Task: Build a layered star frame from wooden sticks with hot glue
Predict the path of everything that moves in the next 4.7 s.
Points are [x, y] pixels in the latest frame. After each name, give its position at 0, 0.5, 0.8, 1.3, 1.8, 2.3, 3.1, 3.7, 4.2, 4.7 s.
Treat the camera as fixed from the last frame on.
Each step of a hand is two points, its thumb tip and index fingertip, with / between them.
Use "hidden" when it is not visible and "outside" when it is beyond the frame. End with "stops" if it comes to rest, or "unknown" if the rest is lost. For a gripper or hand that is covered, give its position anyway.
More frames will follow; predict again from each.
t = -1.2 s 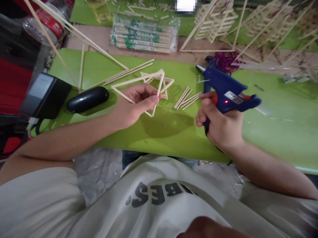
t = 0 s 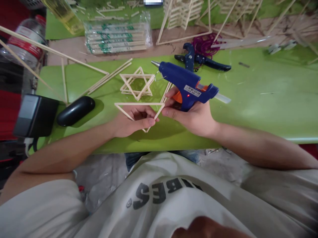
blue hot glue gun: [188, 85] [200, 69] [184, 83] [175, 89] [203, 73] [190, 74] [192, 75] [204, 67] [211, 63] [210, 64]
small wooden stick triangle: [142, 112] [118, 98] [127, 97] [137, 104] [156, 85] [150, 80] [154, 74] [169, 58] [174, 54] [172, 55]
left hand: [159, 123]/[155, 122] [138, 103]/[138, 103] [144, 100]/[144, 98] [157, 115]/[155, 106] [125, 109]/[132, 91] [167, 121]/[169, 105] [166, 122]/[159, 125] [153, 138]/[143, 129] [153, 135]/[157, 109] [155, 123]/[153, 126]
right hand: [157, 114]/[167, 98] [167, 95]/[182, 82] [158, 108]/[169, 93] [150, 122]/[161, 100] [168, 105]/[182, 87] [159, 101]/[174, 89] [161, 95]/[176, 86] [172, 84]/[186, 77] [176, 81]/[191, 73] [178, 80]/[191, 74]

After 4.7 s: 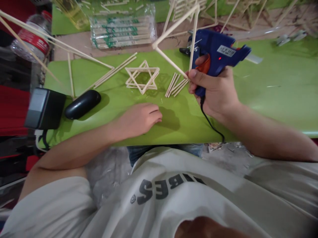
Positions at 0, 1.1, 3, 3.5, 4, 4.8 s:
blue hot glue gun: [219, 52] [227, 44] [231, 46] [220, 55] [227, 53] [235, 65]
small wooden stick triangle: [180, 44] [184, 41] [170, 69] [166, 78] [161, 75] [140, 52]
left hand: [160, 117]/[157, 120] [153, 101]/[159, 100] unknown
right hand: [186, 68]/[198, 64] [187, 70]/[200, 61] [185, 81]/[201, 66] [182, 88]/[196, 71] [197, 69]/[200, 67] [247, 74]/[202, 97]

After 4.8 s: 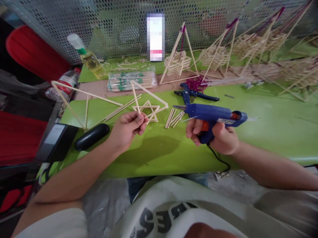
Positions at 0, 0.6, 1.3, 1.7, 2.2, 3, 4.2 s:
blue hot glue gun: [214, 117] [213, 121] [214, 120] [215, 121] [215, 124] stops
right hand: [222, 125]/[196, 136] [223, 132]/[201, 140] [209, 133]/[190, 129] [215, 132]/[194, 138] [217, 136]/[196, 139] [217, 139]/[202, 144] [212, 140]/[206, 145]

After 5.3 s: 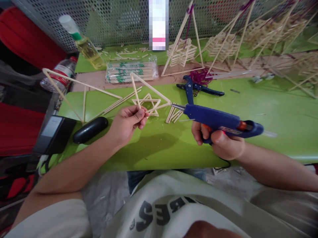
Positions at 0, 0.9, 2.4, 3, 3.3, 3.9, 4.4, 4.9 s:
blue hot glue gun: [219, 122] [206, 125] [205, 106] [198, 109] [202, 109] [204, 105] [197, 110] [194, 112]
small wooden stick triangle: [148, 98] [141, 88] [176, 121] [167, 114] [167, 113] [172, 114] [167, 120] [164, 122]
left hand: [151, 110]/[146, 116] [143, 103]/[141, 109] [169, 131]/[166, 128] [177, 135]/[168, 129] [178, 138]/[170, 131] [155, 130]/[152, 110] [155, 130]/[151, 123] [154, 131]/[152, 127]
right hand: [218, 138]/[207, 141] [204, 143]/[188, 137] [173, 132]/[178, 118] [167, 133]/[174, 127] [169, 131]/[180, 125] [174, 135]/[186, 126] [169, 138]/[184, 112] [168, 136]/[184, 114]

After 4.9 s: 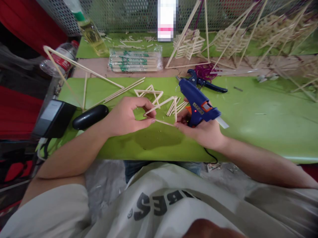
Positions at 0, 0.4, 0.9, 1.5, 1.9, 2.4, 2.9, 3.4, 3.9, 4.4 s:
blue hot glue gun: [197, 104] [210, 97] [221, 109] [223, 103] [215, 100] [214, 101] [218, 116] [221, 117] [218, 122] [217, 124]
small wooden stick triangle: [165, 112] [162, 104] [141, 78] [142, 81] [162, 105] [163, 105] [138, 88] [140, 94] [140, 96] [142, 97]
left hand: [155, 121]/[153, 117] [155, 116]/[153, 110] [143, 100]/[140, 92] [145, 104]/[141, 93] [162, 120]/[159, 114] [161, 121]/[160, 114] [144, 110]/[143, 104] [147, 113]/[146, 105] stops
right hand: [169, 127]/[186, 106] [190, 109]/[194, 101] [210, 122]/[193, 120] [205, 118]/[199, 118] [187, 130]/[197, 115] [194, 122]/[193, 115] [239, 129]/[195, 131] [239, 131]/[200, 137] [232, 132]/[200, 140] [233, 138]/[202, 141]

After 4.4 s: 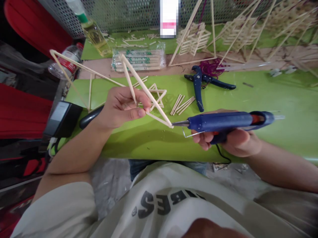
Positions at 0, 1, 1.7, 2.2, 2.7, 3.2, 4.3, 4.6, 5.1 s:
blue hot glue gun: [225, 124] [224, 124] [224, 122] [227, 117] [228, 99] [228, 103] [227, 101] stops
small wooden stick triangle: [144, 97] [143, 95] [142, 92] [135, 67] [149, 90] [150, 96] stops
left hand: [150, 115]/[148, 106] [148, 113]/[146, 106] [144, 111]/[145, 104] [143, 86]/[139, 82] [147, 102]/[141, 87] [145, 101]/[144, 91] [145, 103]/[146, 104] [145, 102]/[144, 103] [143, 101]/[143, 103]
right hand: [243, 139]/[208, 142] [239, 138]/[210, 142] [247, 142]/[211, 142] [239, 130]/[193, 132] [254, 101]/[202, 117] [250, 110]/[202, 123] [251, 108]/[202, 121] [251, 107]/[202, 121] [246, 107]/[202, 120]

